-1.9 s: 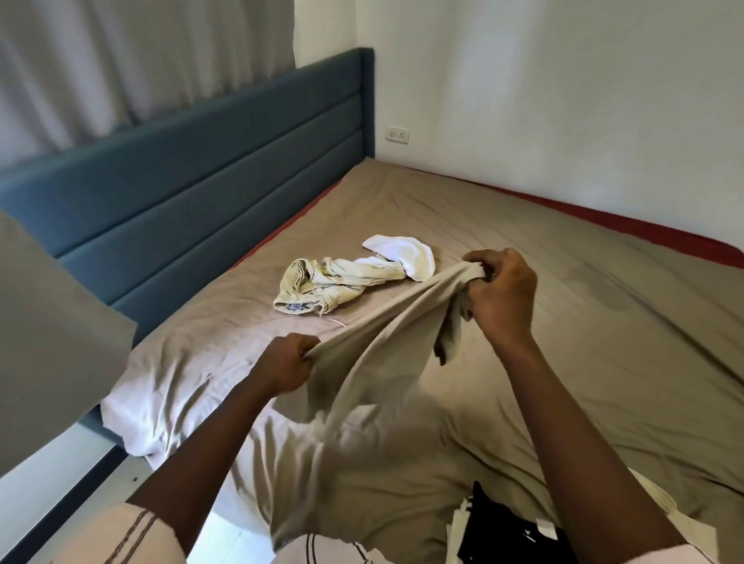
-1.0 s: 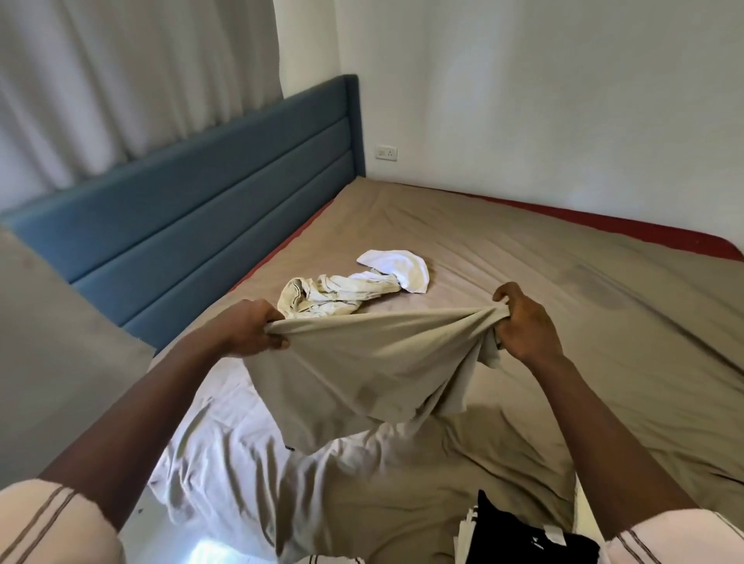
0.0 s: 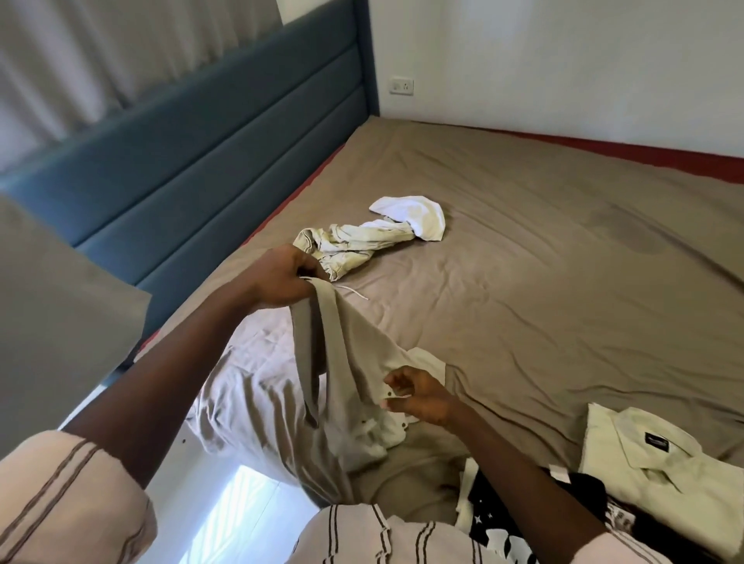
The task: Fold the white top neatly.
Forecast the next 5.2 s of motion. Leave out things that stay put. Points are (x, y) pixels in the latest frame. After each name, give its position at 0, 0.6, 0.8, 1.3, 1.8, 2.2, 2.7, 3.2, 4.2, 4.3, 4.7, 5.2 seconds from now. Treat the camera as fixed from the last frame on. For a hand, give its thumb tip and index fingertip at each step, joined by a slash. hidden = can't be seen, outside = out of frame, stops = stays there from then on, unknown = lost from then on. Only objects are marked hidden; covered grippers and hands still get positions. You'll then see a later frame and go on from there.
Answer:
off-white button-neck shirt: (352, 372) (366, 329) (353, 346) (389, 310) (416, 292) (433, 297) (579, 309) (418, 313) (332, 343) (333, 342) (354, 343) (366, 354)
left hand: (309, 291)/(326, 288) (326, 254)/(339, 248) (280, 264)/(295, 262) (284, 284)/(281, 289) (347, 312)/(331, 288) (346, 281)/(346, 272) (453, 337)/(443, 332) (316, 332)/(298, 335) (250, 356)/(250, 358) (250, 358)/(250, 355) (278, 391)/(278, 392) (295, 381)/(283, 376)
right hand: (382, 412)/(387, 392) (382, 359)/(376, 360) (410, 350)/(405, 352) (509, 264)/(498, 258) (551, 236)/(543, 226) (596, 231)/(595, 218) outside (445, 224)/(446, 222) (352, 274)/(357, 271) (350, 274)/(349, 274) (382, 295)/(377, 288) (379, 309)/(392, 296)

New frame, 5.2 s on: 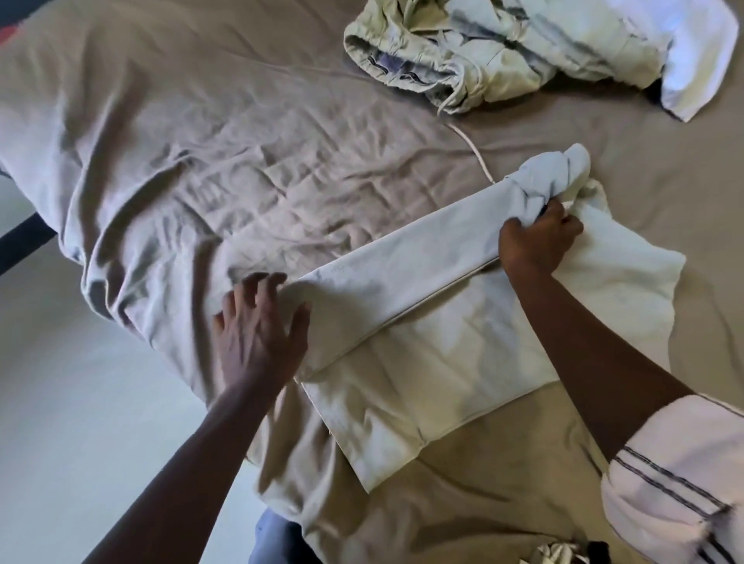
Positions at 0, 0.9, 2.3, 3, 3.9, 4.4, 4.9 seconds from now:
off-white button-neck shirt: (459, 312) (447, 303) (469, 304) (442, 274) (473, 309) (477, 312) (440, 289)
left hand: (306, 309)/(284, 284) (287, 272)/(276, 275) (366, 477)/(391, 452) (314, 340)/(314, 335) (363, 480)/(377, 463) (368, 463)/(362, 461) (318, 387)/(320, 381)
right hand: (514, 223)/(550, 205) (520, 177)/(515, 167) (594, 360)/(628, 369) (516, 258)/(545, 238) (607, 333)/(591, 341) unknown

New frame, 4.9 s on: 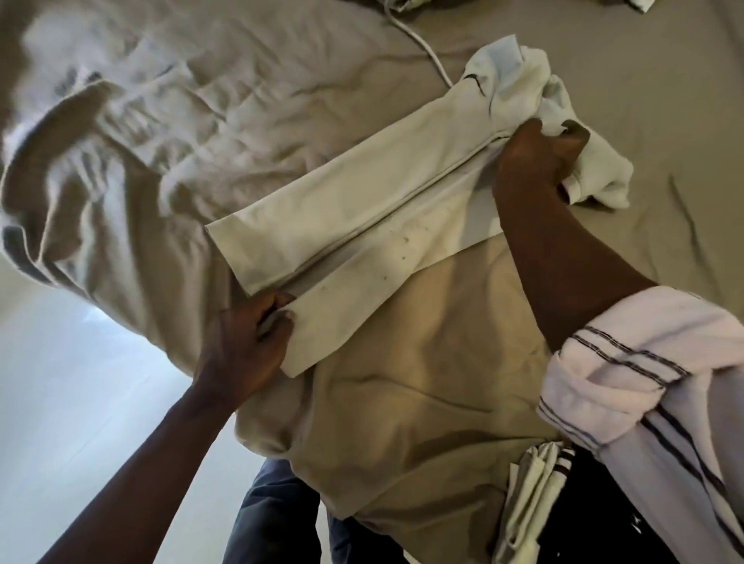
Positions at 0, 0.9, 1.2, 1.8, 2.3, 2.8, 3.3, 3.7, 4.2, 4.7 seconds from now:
off-white button-neck shirt: (407, 203) (430, 197) (446, 187) (438, 187) (429, 200) (448, 189) (466, 168) (479, 148) (470, 163) (476, 158)
left hand: (287, 316)/(289, 312) (305, 349)/(335, 306) (339, 287)/(328, 263) (263, 231)/(240, 209) (430, 108)/(416, 88) (558, 104)/(543, 93) (552, 7)/(515, 18) (501, 37)/(518, 28) (561, 42)/(551, 47) (563, 51)/(550, 52)
right hand: (536, 123)/(557, 129) (503, 230)/(510, 217) (448, 236)/(460, 257) (276, 318)/(290, 318) (547, 241)/(525, 253) (613, 156)/(623, 137) (621, 85)/(616, 92) (575, 73)/(571, 85) (588, 118)/(587, 129) (607, 144)/(616, 125)

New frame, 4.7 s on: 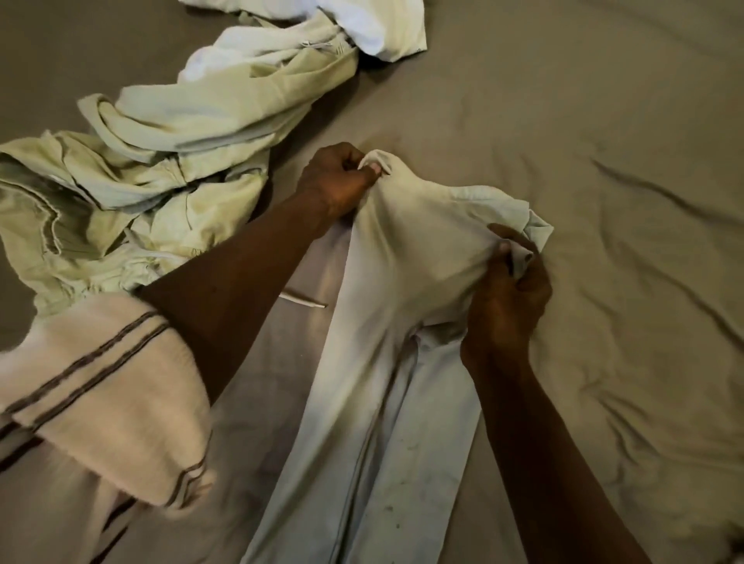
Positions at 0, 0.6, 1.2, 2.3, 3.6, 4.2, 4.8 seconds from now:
off-white button-neck shirt: (389, 366) (387, 384) (389, 394) (389, 415) (380, 431) (392, 429) (397, 407)
left hand: (382, 169)/(371, 179) (361, 153)/(357, 182) (382, 230)/(357, 207) (356, 162)/(378, 188) (250, 549)/(237, 549) outside/(297, 523) (512, 359)/(494, 278)
right hand: (503, 245)/(495, 230) (437, 258)/(460, 243) (458, 264)/(469, 267) (433, 279)/(454, 251) outside/(307, 551) outside (513, 304)/(518, 314)

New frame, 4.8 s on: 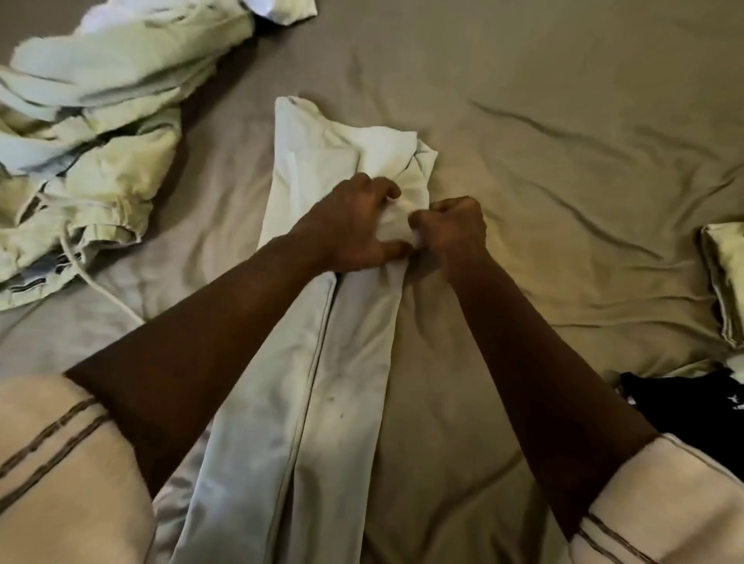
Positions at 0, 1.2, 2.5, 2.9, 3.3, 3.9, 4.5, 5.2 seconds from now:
off-white button-neck shirt: (329, 320) (335, 298) (325, 316) (316, 334) (312, 344) (324, 297) (326, 303) (325, 306)
left hand: (411, 251)/(393, 194) (337, 181)/(300, 155) (277, 324)/(235, 297) (231, 546)/(200, 531) (204, 540)/(187, 500) (235, 396)/(222, 392) (227, 415)/(214, 413) (209, 422)/(205, 420)
right hand: (411, 213)/(418, 223) (392, 166)/(386, 153) (333, 385)/(388, 348) outside/(365, 503) (300, 559)/(370, 486) (345, 398)/(356, 424) (353, 444)/(374, 427) (382, 435)/(392, 443)

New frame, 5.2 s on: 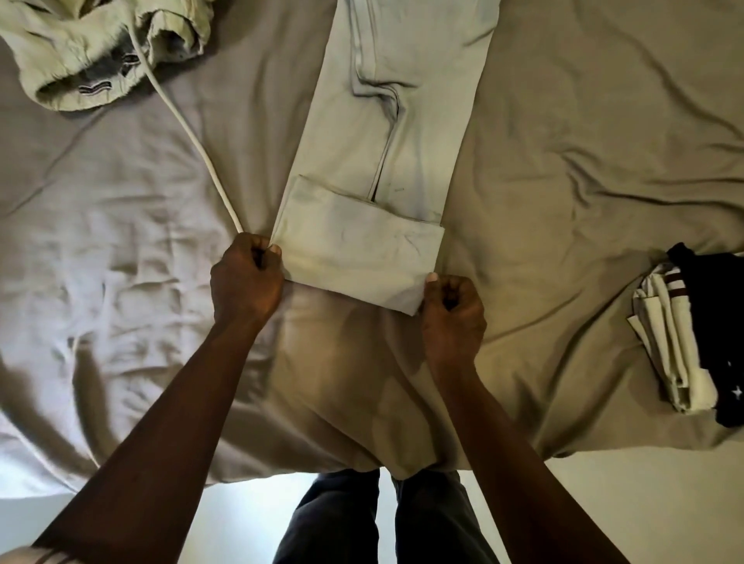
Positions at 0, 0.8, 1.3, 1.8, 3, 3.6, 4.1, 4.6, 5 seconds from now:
off-white button-neck shirt: (389, 140) (409, 65) (406, 64) (408, 60) (423, 10) (563, 93) (483, 202) (478, 207) (476, 206)
left hand: (271, 244)/(265, 246) (337, 55)/(324, 69) (317, 123)/(296, 143) (302, 106)/(291, 128) outside/(446, 4) (527, 57)/(547, 55) (411, 225)/(427, 186) (464, 252)/(464, 244) (463, 259)/(461, 253)
right hand: (431, 272)/(437, 284) (484, 81)/(482, 109) (460, 147)/(470, 156) (473, 126)/(462, 159) outside/(487, 7) outside (512, 240)/(508, 279) (471, 280)/(476, 276) (466, 273)/(468, 274)

